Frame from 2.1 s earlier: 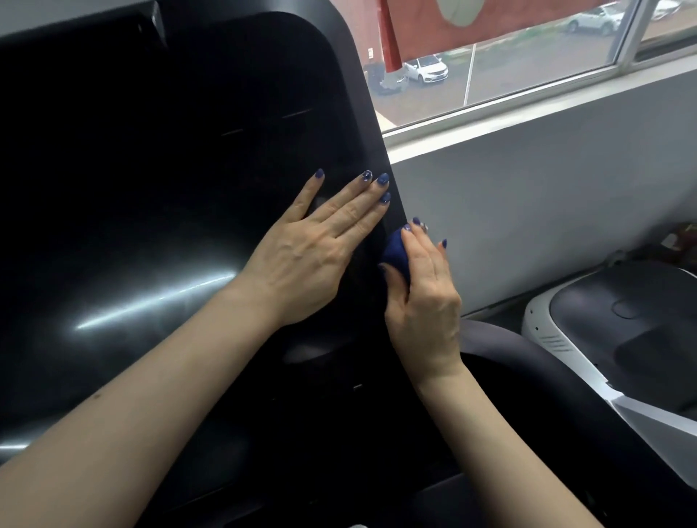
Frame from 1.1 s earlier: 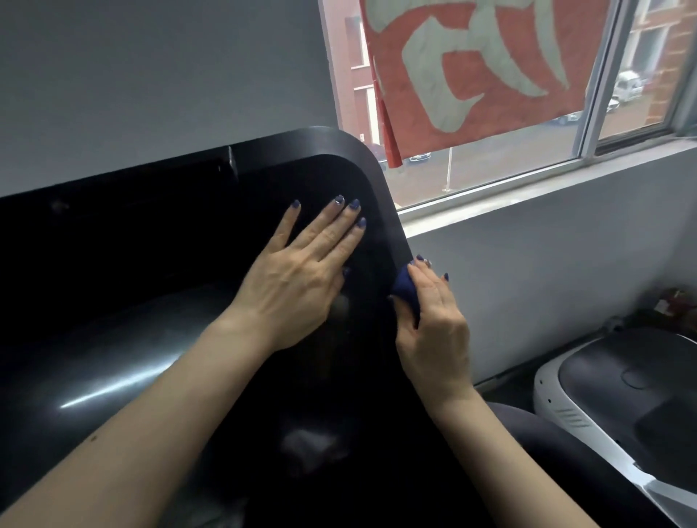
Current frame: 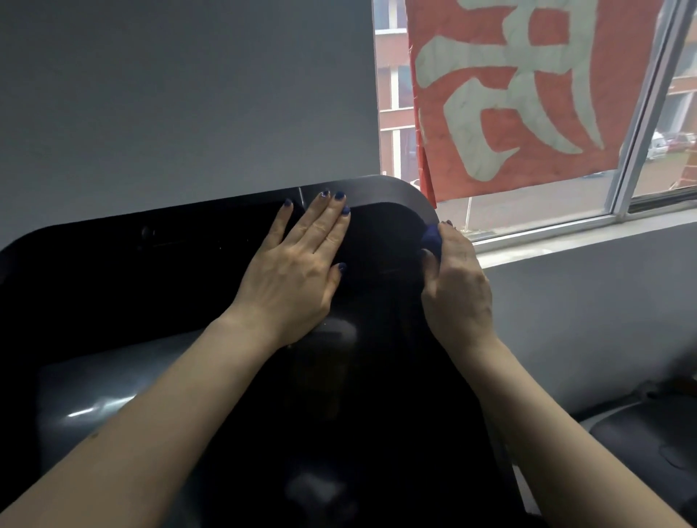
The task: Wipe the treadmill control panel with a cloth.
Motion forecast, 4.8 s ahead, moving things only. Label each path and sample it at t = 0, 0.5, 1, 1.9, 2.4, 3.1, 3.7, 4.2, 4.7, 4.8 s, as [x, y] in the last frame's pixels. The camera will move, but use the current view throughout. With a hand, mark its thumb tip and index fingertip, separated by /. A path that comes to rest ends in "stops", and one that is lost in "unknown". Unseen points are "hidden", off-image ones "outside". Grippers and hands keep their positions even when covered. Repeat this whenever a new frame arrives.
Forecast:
blue cleaning cloth: [432, 242] [429, 236] [414, 209] [351, 206] [336, 216] [335, 239] [299, 259] [250, 276] [251, 279] [275, 275]
left hand: [337, 259]/[337, 205] [331, 257]/[332, 210] [300, 258]/[295, 201] [277, 265]/[264, 213] [231, 263]/[213, 204] [230, 267]/[217, 209] [156, 280]/[147, 214] [152, 280]/[150, 219] [111, 299]/[108, 228] [75, 310]/[67, 240]
right hand: [425, 253]/[442, 226] [425, 246]/[434, 225] [419, 223]/[417, 194] [352, 200]/[345, 187] [339, 209]/[336, 197] [328, 229]/[320, 196] [277, 222]/[275, 203] [223, 247]/[217, 226] [224, 246]/[220, 229] [249, 238]/[247, 221]

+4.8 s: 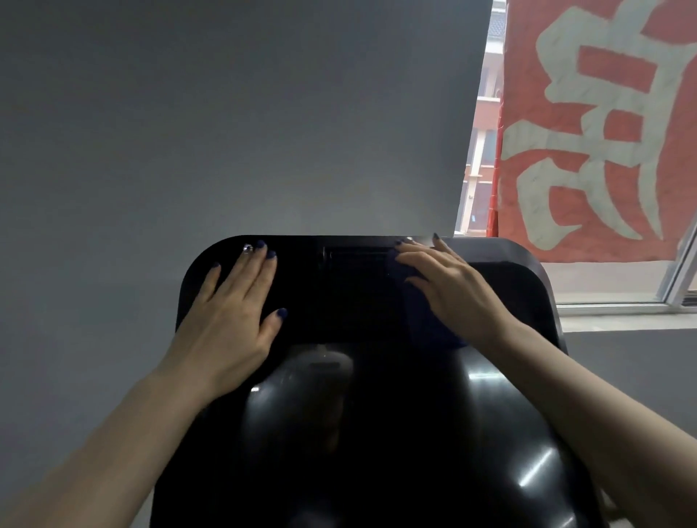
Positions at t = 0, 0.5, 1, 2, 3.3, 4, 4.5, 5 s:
blue cleaning cloth: [420, 307] [423, 299] [385, 290] [341, 293] [273, 305] [226, 330] [223, 360] [219, 382]
left hand: [280, 306]/[270, 249] [245, 314]/[244, 257] [243, 316]/[245, 264] [203, 340]/[217, 284] [188, 388]/[191, 330] [178, 450]/[180, 388] [172, 485]/[174, 420] [169, 509]/[167, 440]
right hand: [408, 272]/[399, 258] [421, 257]/[415, 244] [388, 248]/[385, 238] [336, 243]/[332, 232] [261, 253]/[260, 241] [194, 285]/[193, 275] [182, 325]/[180, 317] [177, 346]/[176, 334]

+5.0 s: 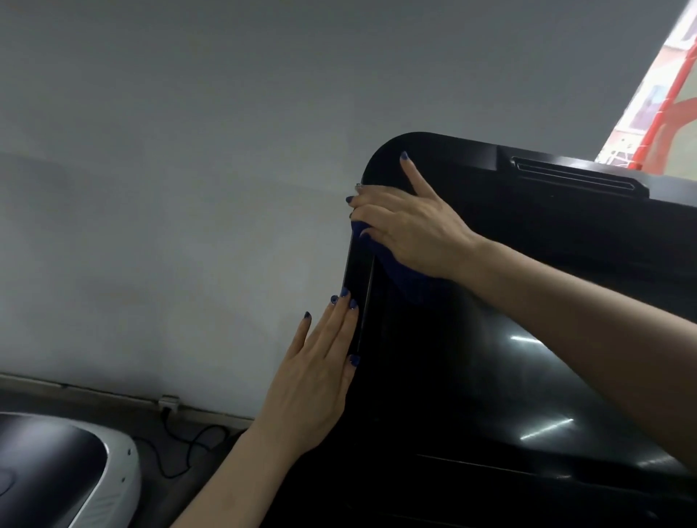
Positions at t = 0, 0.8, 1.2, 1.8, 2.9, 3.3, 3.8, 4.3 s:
blue cleaning cloth: [394, 266] [387, 298] [384, 324] [380, 381] [359, 475] [357, 515] outside outside
left hand: [350, 354]/[350, 302] [343, 398]/[340, 345] [337, 431]/[334, 375] [332, 474]/[329, 413] [310, 525]/[317, 460] outside/[306, 488] outside outside
right hand: [368, 225]/[356, 217] [363, 250]/[351, 239] [360, 273]/[350, 264] [350, 327]/[343, 318] [331, 405]/[330, 394] [325, 446]/[324, 433] [326, 500]/[323, 482] outside

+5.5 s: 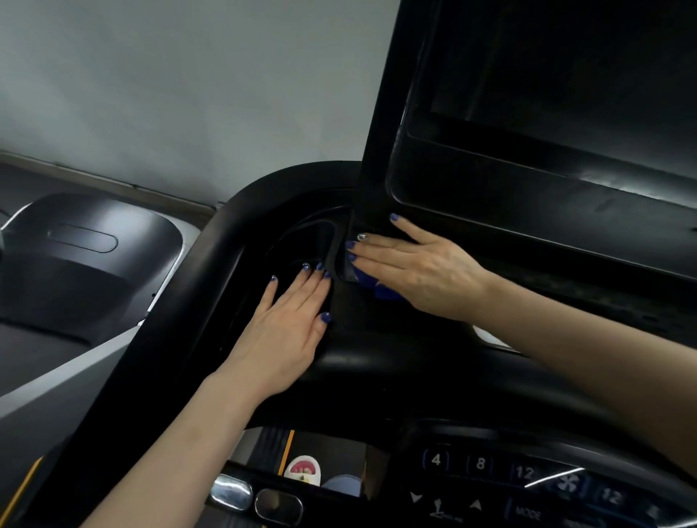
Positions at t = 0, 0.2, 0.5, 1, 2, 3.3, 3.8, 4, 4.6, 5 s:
blue cleaning cloth: [376, 285] [367, 284] [394, 286] [449, 294] [514, 305] [607, 329] [627, 335] [655, 346] outside outside
left hand: [324, 313]/[327, 269] [327, 312]/[330, 267] [358, 307]/[356, 261] [381, 311]/[372, 265] [453, 325]/[439, 274] [540, 348]/[512, 290] [606, 361]/[552, 299] [615, 361]/[559, 300] [597, 363]/[562, 302] [676, 398]/[627, 327]
right hand: [384, 270]/[359, 251] [374, 287]/[356, 251] [395, 300]/[382, 251] [463, 281]/[434, 262] [538, 307]/[504, 279] [637, 336]/[595, 307] [658, 348]/[621, 318] [694, 352]/[650, 327] outside/[693, 347] outside

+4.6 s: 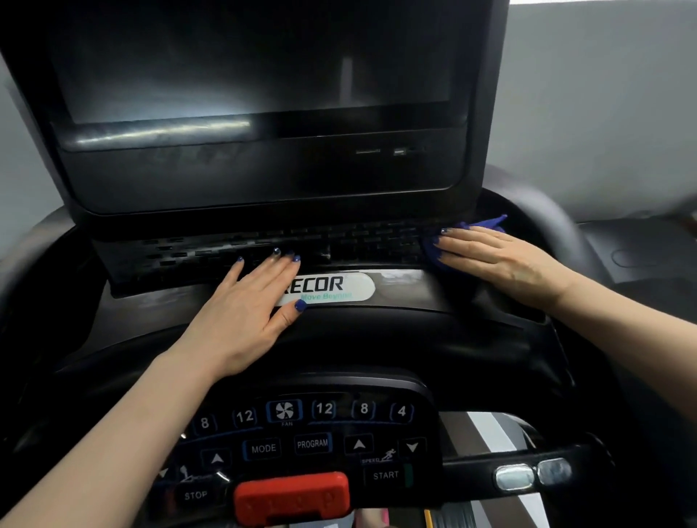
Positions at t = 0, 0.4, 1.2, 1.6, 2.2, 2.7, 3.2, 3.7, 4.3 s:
blue cleaning cloth: [449, 250] [513, 248] [466, 283] [461, 289] [437, 285] [423, 287] [519, 311] [489, 294] [407, 293]
left hand: [301, 298]/[298, 251] [343, 308]/[342, 255] [401, 316]/[398, 270] [387, 315]/[387, 267] [378, 319]/[383, 270] [382, 317]/[384, 269] [389, 315]/[384, 270] [368, 315]/[369, 267] [332, 322]/[340, 270]
right hand: [465, 255]/[441, 248] [546, 244]/[513, 233] [474, 289]/[467, 265] [463, 292]/[460, 272] [441, 288]/[439, 271] [433, 296]/[420, 282] [534, 323]/[523, 310] [503, 298]/[496, 284] [415, 302]/[408, 283]

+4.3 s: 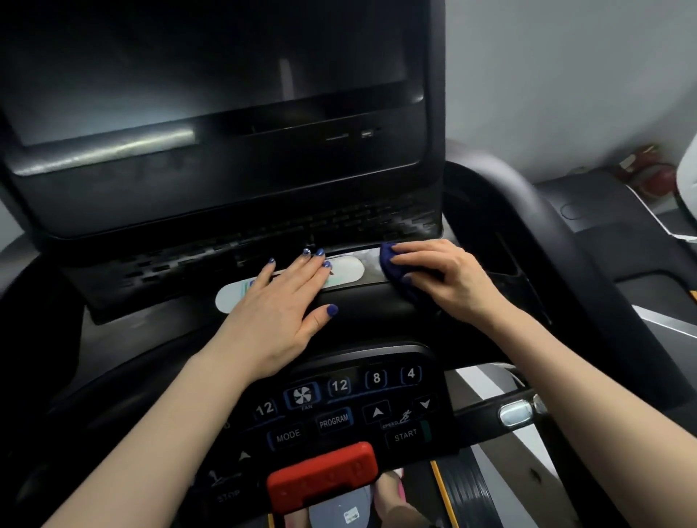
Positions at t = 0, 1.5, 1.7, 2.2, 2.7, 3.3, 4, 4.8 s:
blue cleaning cloth: [395, 268] [279, 289] [283, 293] [218, 306] [177, 330] [109, 366] [77, 335] [69, 386]
left hand: [333, 303]/[330, 256] [183, 346]/[195, 295] [167, 353]/[187, 297] [132, 378]/[150, 321] [78, 414]/[99, 361] [48, 442]/[71, 385] outside/[7, 414] outside/[4, 442]
right hand: [404, 275]/[394, 258] [286, 292]/[264, 281] [288, 291]/[266, 279] [223, 306]/[201, 298] [184, 324]/[157, 323] [106, 363]/[94, 356] [56, 307]/[83, 308] [74, 383]/[54, 385]

